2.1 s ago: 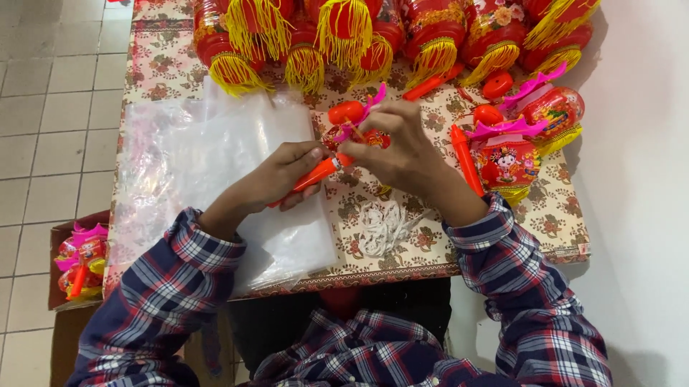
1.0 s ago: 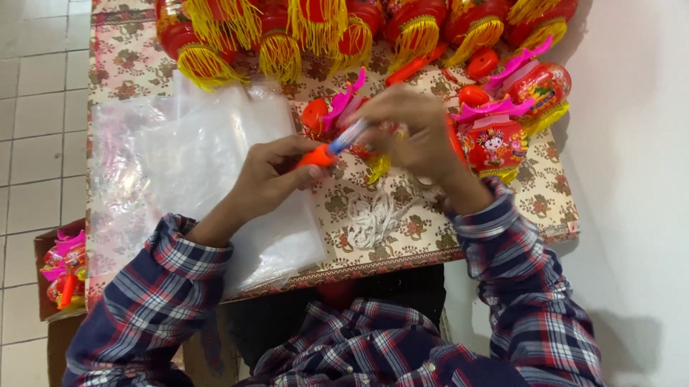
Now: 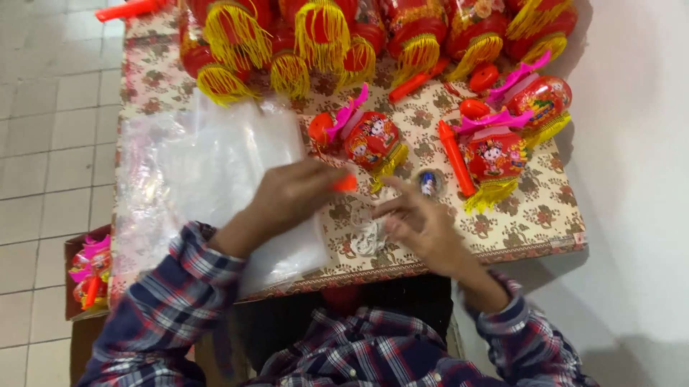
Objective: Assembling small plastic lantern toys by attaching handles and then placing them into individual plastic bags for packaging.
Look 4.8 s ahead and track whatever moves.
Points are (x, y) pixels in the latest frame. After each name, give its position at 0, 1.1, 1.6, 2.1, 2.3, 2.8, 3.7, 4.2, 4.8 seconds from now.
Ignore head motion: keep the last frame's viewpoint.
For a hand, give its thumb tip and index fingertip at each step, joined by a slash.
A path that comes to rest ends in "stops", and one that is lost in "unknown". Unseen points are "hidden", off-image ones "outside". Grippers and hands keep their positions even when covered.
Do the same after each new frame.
orange-red plastic handle tube: (340, 184) (306, 155) (311, 162) (304, 174) (282, 161) (300, 158) (295, 186) (301, 169) (310, 154)
small orange-red handle cap: (325, 178) (325, 178) (325, 178) (322, 168) (304, 156) (321, 149) (314, 173) (322, 164) (327, 147)
blue and white battery: hidden (455, 173) (430, 186) hidden hidden hidden hidden hidden hidden
left hand: (342, 188)/(351, 171) (298, 166)/(310, 143) (326, 171)/(312, 155) (320, 175)/(313, 163) (303, 154)/(300, 152) (312, 160)/(305, 152) (306, 164)/(318, 193) (321, 175)/(320, 161) (317, 166)/(322, 135)
right hand: (383, 228)/(379, 181) (453, 186)/(461, 172) (429, 203)/(432, 185) (339, 191)/(323, 165) (318, 171)/(314, 155) (331, 156)/(324, 142) (323, 169)/(316, 172) (323, 168)/(323, 159) (330, 153)/(328, 141)

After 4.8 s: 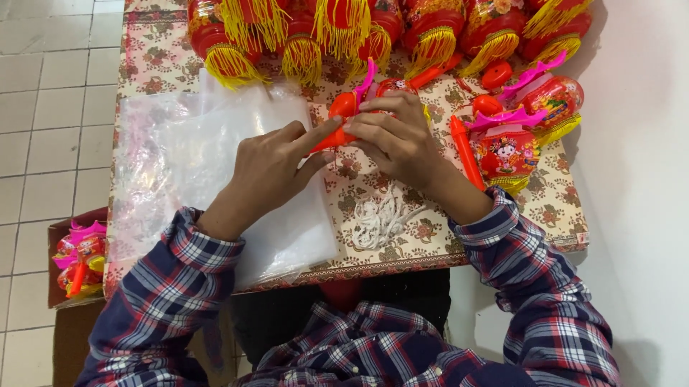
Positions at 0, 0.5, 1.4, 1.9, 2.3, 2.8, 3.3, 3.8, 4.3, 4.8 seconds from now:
orange-red plastic handle tube: (325, 141) (325, 151) (320, 159) (322, 150) (322, 151) (330, 155) (320, 155) (322, 157) (319, 167) (345, 190)
small orange-red handle cap: (343, 134) (340, 144) (340, 148) (342, 145) (340, 147) (346, 149) (345, 148) (347, 135) (348, 127) (348, 143)
left hand: (333, 154)/(338, 121) (319, 141)/(327, 159) (322, 144)/(313, 183) (331, 151)/(325, 144) (332, 154)/(330, 150) (328, 146)/(335, 157) (336, 156)/(331, 143) (330, 147)/(337, 153) (334, 151)/(336, 151) (362, 179)/(354, 171)
right hand: (346, 141)/(345, 128) (347, 146)/(343, 142) (348, 141)/(347, 138) (349, 138)/(349, 136) (348, 140)/(344, 137) (344, 157)/(349, 135) (344, 156)/(348, 132) (349, 149)/(348, 108) (362, 136)/(369, 108) (351, 147)/(345, 142)

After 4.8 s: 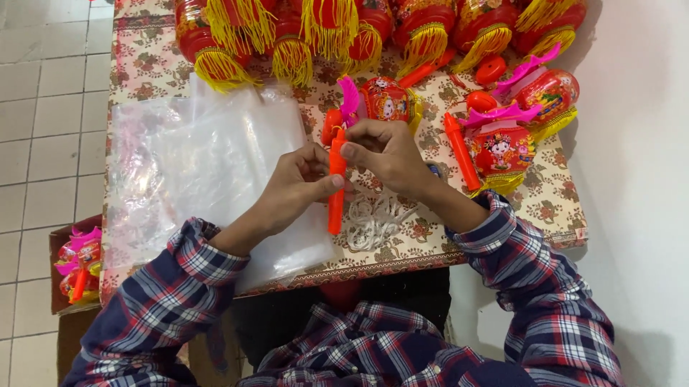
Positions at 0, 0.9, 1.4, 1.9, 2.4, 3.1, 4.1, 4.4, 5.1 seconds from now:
orange-red plastic handle tube: (337, 191) (335, 195) (336, 196) (345, 197) (344, 203) (334, 193) (334, 196) (336, 195) (339, 200)
left hand: (353, 180)/(346, 172) (346, 171)/(352, 163) (336, 172)/(359, 169) (343, 176)/(359, 175) (344, 180)/(358, 176) (327, 159)/(363, 169) (346, 178)/(358, 174) (345, 180)/(356, 166) (353, 195)/(347, 176)
right hand: (341, 148)/(336, 143) (341, 142)/(332, 143) (349, 139)/(334, 141) (346, 146)/(323, 148) (345, 148)/(326, 142) (346, 136)/(337, 141) (348, 146)/(352, 155) stops

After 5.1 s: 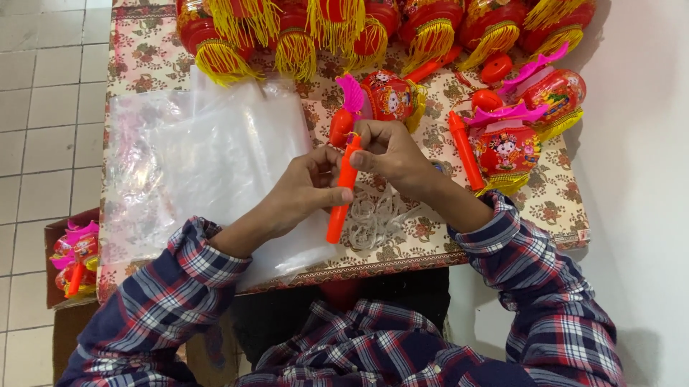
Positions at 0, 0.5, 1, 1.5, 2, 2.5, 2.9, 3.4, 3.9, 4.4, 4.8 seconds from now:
red toy lantern with pink roof and yellow tassel: (385, 97) (385, 97) (385, 97) (381, 103) (349, 119) (351, 123) (355, 123) (339, 116) (321, 102) stops
orange-red plastic handle tube: (342, 198) (343, 197) (331, 185) (293, 146) (276, 130) (272, 132) (268, 124) (265, 121) (244, 116) stops
small orange-red handle cap: (353, 149) (356, 149) (338, 134) (279, 104) (240, 102) (233, 108) (226, 97) (235, 89) (210, 87) stops
bundle of white string: (376, 219) (376, 219) (376, 219) (376, 219) (376, 219) (376, 219) (376, 219) (376, 219) (376, 219) (369, 211) (362, 151)
left hand: (357, 193)/(351, 174) (356, 194)/(358, 174) (350, 179)/(340, 176) (313, 134)/(306, 131) (335, 143)/(285, 107) (340, 151)/(276, 105) (328, 144)/(263, 103) (316, 141)/(293, 100) (300, 123)/(259, 88) (300, 118)/(252, 84) (299, 118)/(251, 84)
right hand: (348, 151)/(358, 155) (345, 155)/(356, 156) (350, 136)/(349, 139) (374, 130)/(376, 75) (342, 142)/(342, 101) (337, 151)/(344, 116) (335, 149)/(349, 118) (344, 159)/(361, 100) (386, 204)/(391, 183) (364, 221)/(356, 186) (370, 151)/(370, 147)

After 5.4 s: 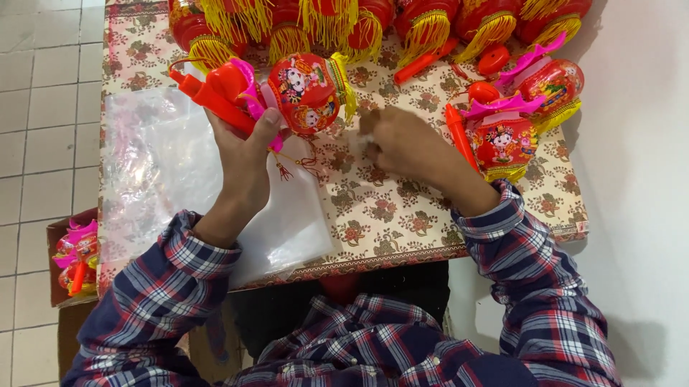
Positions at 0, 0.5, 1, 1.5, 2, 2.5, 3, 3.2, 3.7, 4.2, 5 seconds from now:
red toy lantern with pink roof and yellow tassel: (304, 94) (360, 152) (354, 160) (355, 166) (340, 151) (354, 168) (323, 134) (347, 170) (370, 193) (373, 187) (330, 142)
orange-red plastic handle tube: (223, 108) (296, 137) (303, 151) (332, 192) (304, 165) (324, 195) (283, 150) (313, 197) (339, 249) (340, 234) (307, 153)
small orange-red handle cap: (186, 82) (283, 102) (303, 134) (349, 198) (312, 165) (332, 206) (281, 145) (321, 209) (342, 261) (347, 244) (313, 140)
bundle of white string: (361, 142) (406, 116) (370, 137) (364, 136) (362, 146) (365, 129) (349, 148) (353, 144) (366, 168) (360, 150) (339, 145)
left hand: (278, 106)/(230, 76) (344, 165)/(313, 110) (357, 186)/(298, 97) (356, 207)/(332, 125) (346, 184)/(302, 90) (356, 207)/(335, 120) (344, 174)/(282, 80) (354, 215)/(326, 120) (362, 209)/(388, 211) (354, 193)/(376, 174) (337, 155)/(308, 118)
right hand: (371, 149)/(375, 146) (384, 102)/(390, 113) (367, 135)/(372, 142) (367, 122)/(338, 124) (354, 145)/(327, 107) (363, 123)/(337, 111) (350, 159)/(335, 104) (363, 145)/(335, 122) (357, 154)/(332, 162) (361, 138)/(341, 148) (339, 166)/(328, 114)

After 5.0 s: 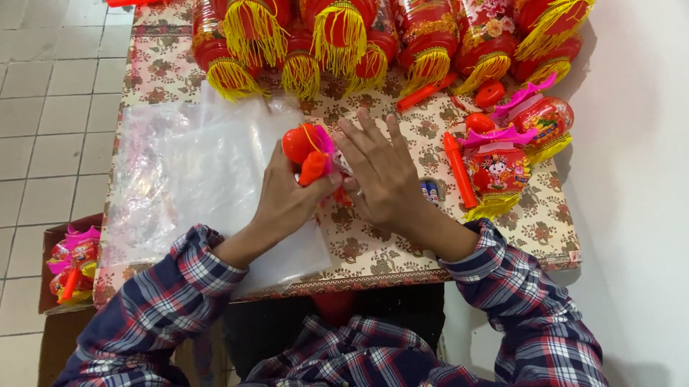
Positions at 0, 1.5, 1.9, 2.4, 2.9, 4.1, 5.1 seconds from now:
red toy lantern with pink roof and yellow tassel: (334, 161) (349, 152) (379, 202) (331, 122) (328, 115) (341, 142) (186, 77)
orange-red plastic handle tube: (311, 171) (284, 160) (318, 198) (290, 155) (276, 147) (290, 140) (115, 93)
small orange-red handle cap: (318, 159) (271, 149) (316, 199) (286, 157) (280, 143) (269, 105) (71, 61)
bundle of white string: (343, 163) (407, 178) (405, 176) (362, 160) hidden hidden (364, 145)
left hand: (340, 174)/(314, 138) (300, 160)/(347, 144) (352, 221)/(353, 174) (333, 158)/(285, 99) (321, 150)/(279, 87) (328, 159)/(310, 114) (150, 84)/(127, 49)
right hand: (341, 184)/(334, 135) (391, 170)/(440, 95) (407, 167)/(377, 92) (361, 165)/(372, 101) (372, 141)/(394, 79) (371, 145)/(371, 141) (297, 205)/(296, 206)

